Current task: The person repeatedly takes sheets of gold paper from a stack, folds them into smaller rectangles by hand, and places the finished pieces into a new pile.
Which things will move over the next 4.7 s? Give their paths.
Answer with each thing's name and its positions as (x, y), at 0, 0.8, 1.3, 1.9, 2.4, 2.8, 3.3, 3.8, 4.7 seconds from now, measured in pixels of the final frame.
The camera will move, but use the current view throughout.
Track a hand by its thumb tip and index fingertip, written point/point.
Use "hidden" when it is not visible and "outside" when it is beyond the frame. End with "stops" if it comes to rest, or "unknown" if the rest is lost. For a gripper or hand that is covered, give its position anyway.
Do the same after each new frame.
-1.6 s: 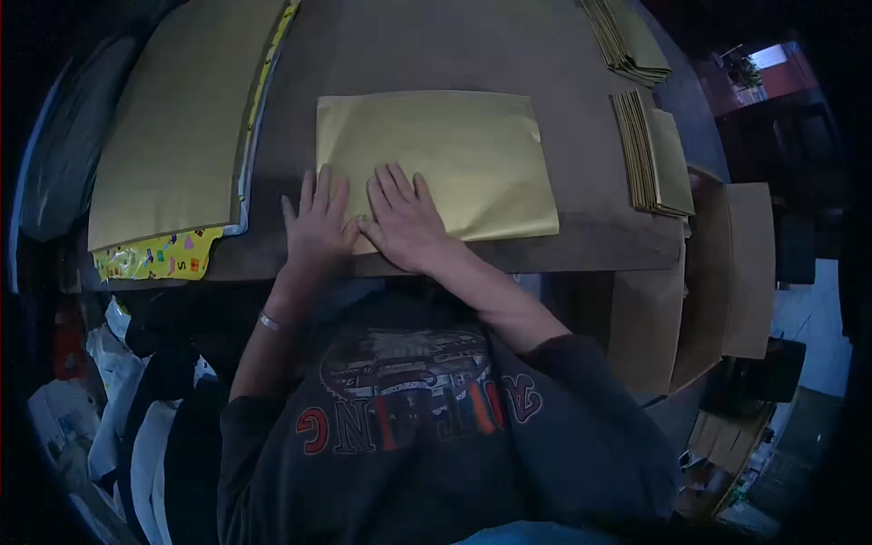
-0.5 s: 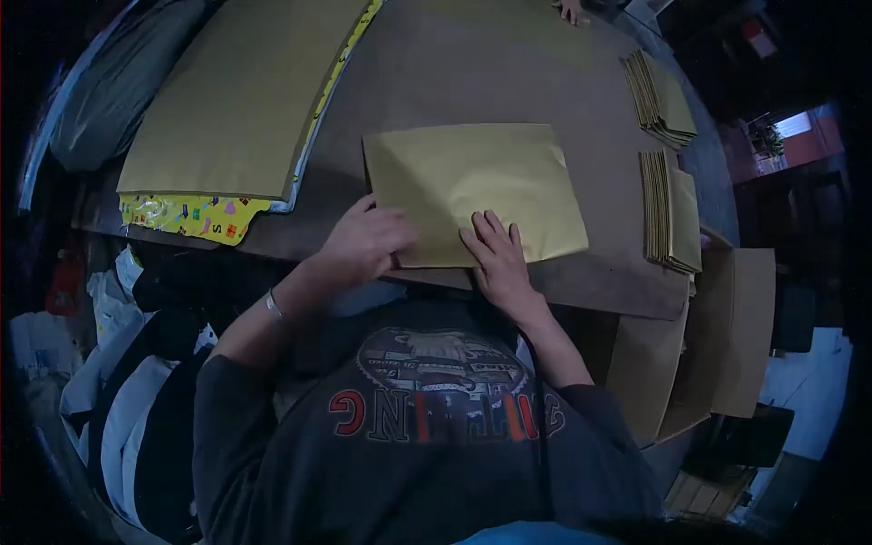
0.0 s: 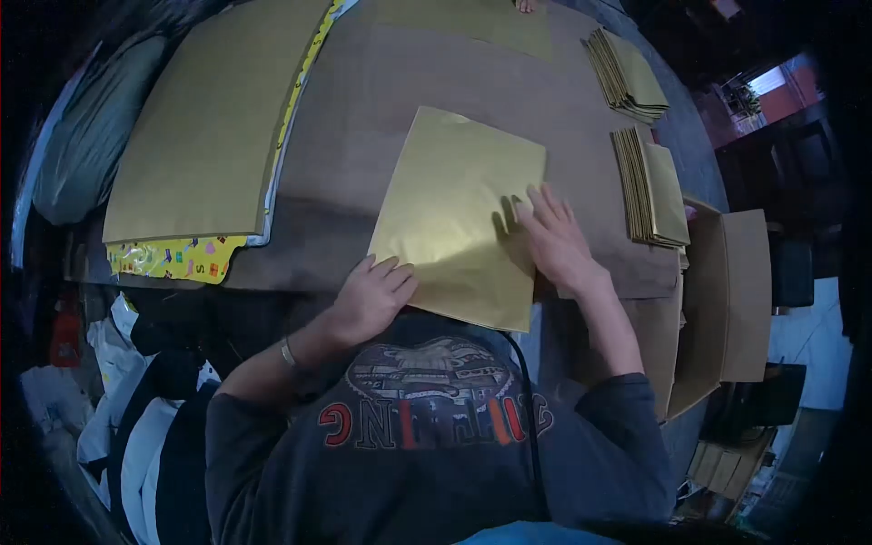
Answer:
folded gold paper sheet: (461, 218) (466, 219) (476, 216) (459, 251) (460, 189) (452, 203) (472, 206) (468, 227) (466, 222)
left hand: (400, 301)/(412, 280) (376, 302)/(391, 277) (371, 289)/(392, 271) (382, 280)/(397, 247) (388, 235)/(379, 220) (380, 244)/(373, 198) (382, 233)/(372, 197) (380, 260)/(379, 238) (390, 245)/(382, 216)
right hand: (527, 235)/(520, 197) (513, 220)/(518, 185) (547, 298)/(563, 238) (521, 276)/(510, 253) (531, 234)/(539, 219) (522, 222)/(530, 214) (539, 249)/(540, 251) (534, 278)/(538, 269) (528, 263)/(534, 251)

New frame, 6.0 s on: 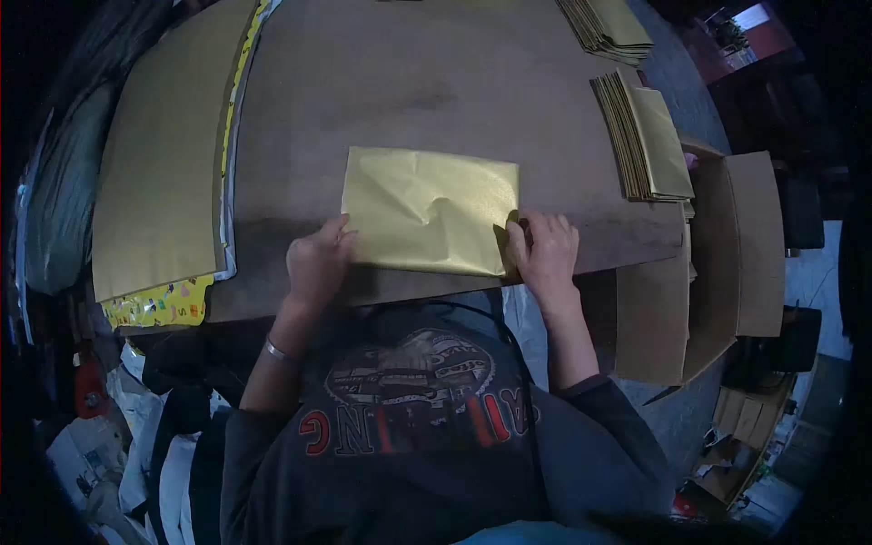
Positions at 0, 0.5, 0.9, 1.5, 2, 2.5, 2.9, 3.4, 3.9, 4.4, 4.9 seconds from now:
left hand: (351, 235)/(345, 221) (352, 228)/(345, 213) (429, 198)/(418, 158) (370, 164)/(367, 147) (360, 154)/(354, 146) (361, 152)/(353, 147) (362, 149)/(350, 145) (362, 144)/(349, 141) (439, 231)/(436, 185) (413, 196)/(407, 149) (409, 192)/(407, 152)
right hand: (514, 227)/(524, 218) (453, 209)/(472, 164) (452, 208)/(472, 164) (447, 194)/(462, 152) (446, 192)/(462, 151) (447, 193)/(463, 153) (440, 201)/(461, 160) (459, 196)/(489, 154) (443, 200)/(449, 160) (438, 203)/(457, 155) (462, 204)/(493, 163)

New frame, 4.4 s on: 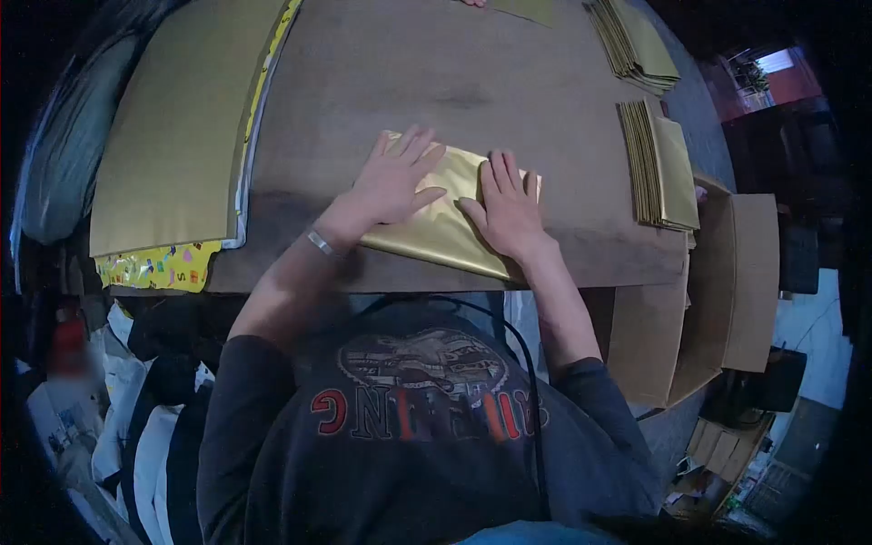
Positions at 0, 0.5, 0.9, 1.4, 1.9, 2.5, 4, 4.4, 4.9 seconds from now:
left hand: (439, 190)/(439, 144) (436, 186)/(438, 146) (519, 266)/(522, 216) (395, 240)/(390, 195) (392, 240)/(392, 200) (382, 237)/(380, 197) (490, 249)/(495, 222) (499, 258)/(497, 220) (503, 265)/(500, 215)
right hand: (463, 201)/(487, 157) (484, 205)/(519, 170) (496, 213)/(520, 174) (492, 206)/(522, 174) (408, 230)/(420, 191) (503, 248)/(519, 210) (518, 291)/(522, 268) (509, 283)/(507, 275) (566, 275)/(558, 279)

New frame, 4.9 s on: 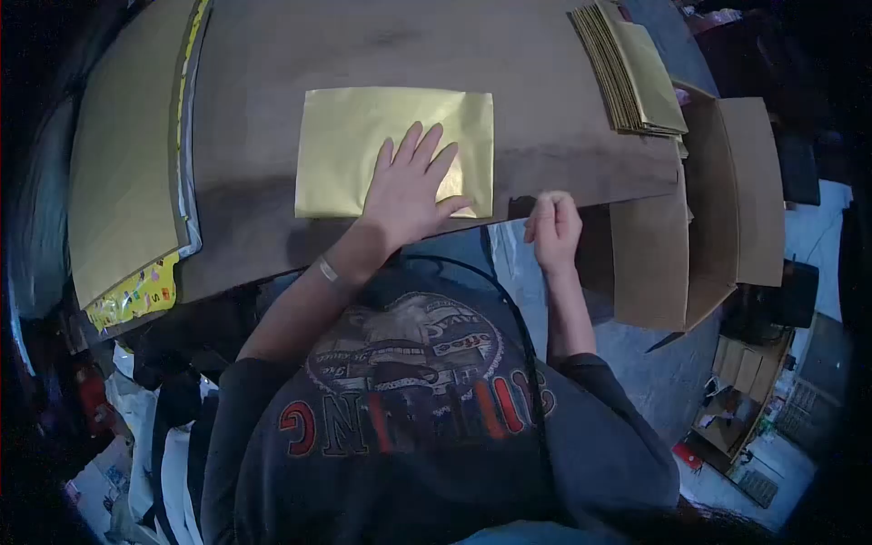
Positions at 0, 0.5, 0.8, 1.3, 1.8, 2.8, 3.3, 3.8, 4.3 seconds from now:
folded gold paper sheet: (395, 151) (404, 150) (401, 145) (387, 144) (370, 145) (393, 152) (417, 159) (699, 22) (674, 77)
left hand: (464, 199)/(450, 145) (392, 150)/(389, 115) (403, 154)/(400, 119) (438, 183)/(432, 138) (441, 157)/(429, 107) (363, 120)/(339, 78) (357, 122)/(336, 82) (319, 97)/(305, 78) (323, 106)/(316, 95)
right hand: (541, 198)/(533, 203) (398, 173)/(419, 121) (446, 176)/(474, 125) (452, 147)/(471, 105) (458, 120)/(474, 84) (473, 96)/(487, 88) (474, 150)/(498, 127) (658, 88)/(678, 75) (675, 114)/(691, 123)

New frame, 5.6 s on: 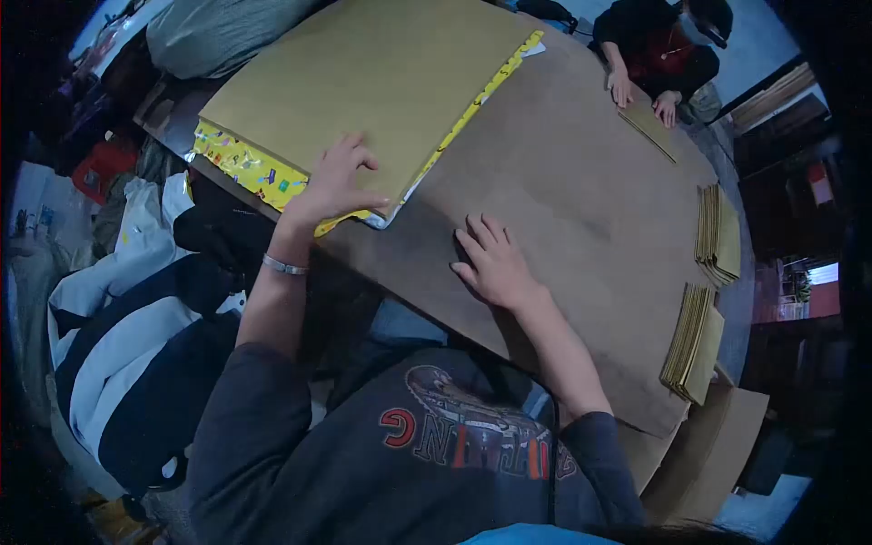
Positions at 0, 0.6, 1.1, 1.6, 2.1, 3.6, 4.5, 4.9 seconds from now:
large gold paper sheet: (371, 84) (361, 89) (358, 92) (357, 91) (358, 91) (402, 153) (412, 198) (442, 156)
left hand: (380, 202)/(369, 167) (375, 179)/(363, 163) (378, 192)/(364, 155) (376, 204)/(361, 162) (378, 193)/(366, 171) (485, 323)/(505, 310) (278, 141)/(276, 158) (248, 118)/(260, 120)
right hand: (460, 267)/(462, 231) (421, 203)/(398, 164) (419, 201)/(400, 162) (409, 201)/(386, 161) (418, 203)/(398, 160) (562, 161)/(551, 182) (555, 197)/(549, 210) (642, 205)/(625, 227)

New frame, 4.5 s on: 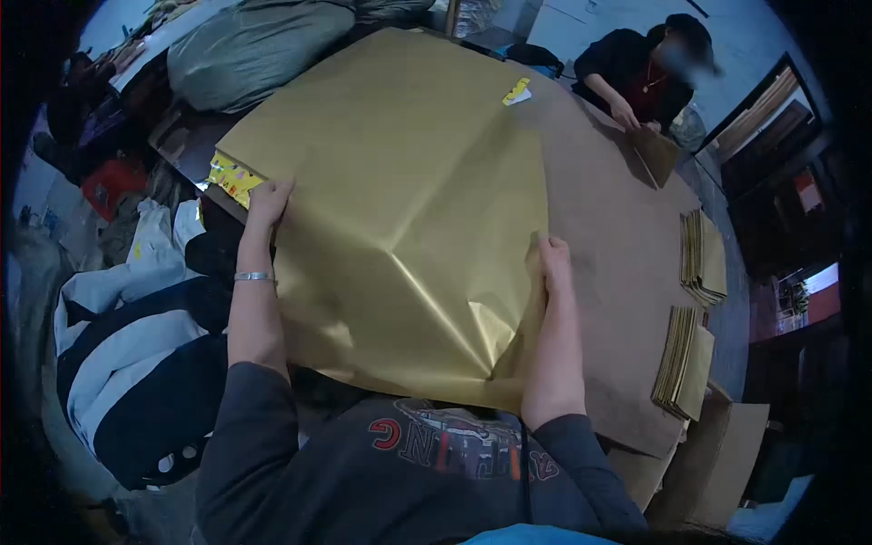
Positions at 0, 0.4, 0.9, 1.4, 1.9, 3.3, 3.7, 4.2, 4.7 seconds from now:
large gold paper sheet: (409, 238) (444, 204) (610, 294) (574, 308) (561, 295) (574, 317) (574, 317) (570, 317) (566, 312)
left hand: (290, 178)/(287, 194) (267, 153)/(277, 157) (292, 89)/(317, 74) (510, 140)/(506, 145) (507, 168)/(502, 174) (471, 269)/(472, 238) (471, 272)/(474, 241) (461, 268)/(466, 238) (473, 278)/(470, 246)
right hand: (538, 233)/(533, 245) (614, 231)/(601, 253) (783, 407)/(781, 349) (742, 320)/(735, 333) (635, 303)/(647, 294) (579, 365)/(596, 354) stops

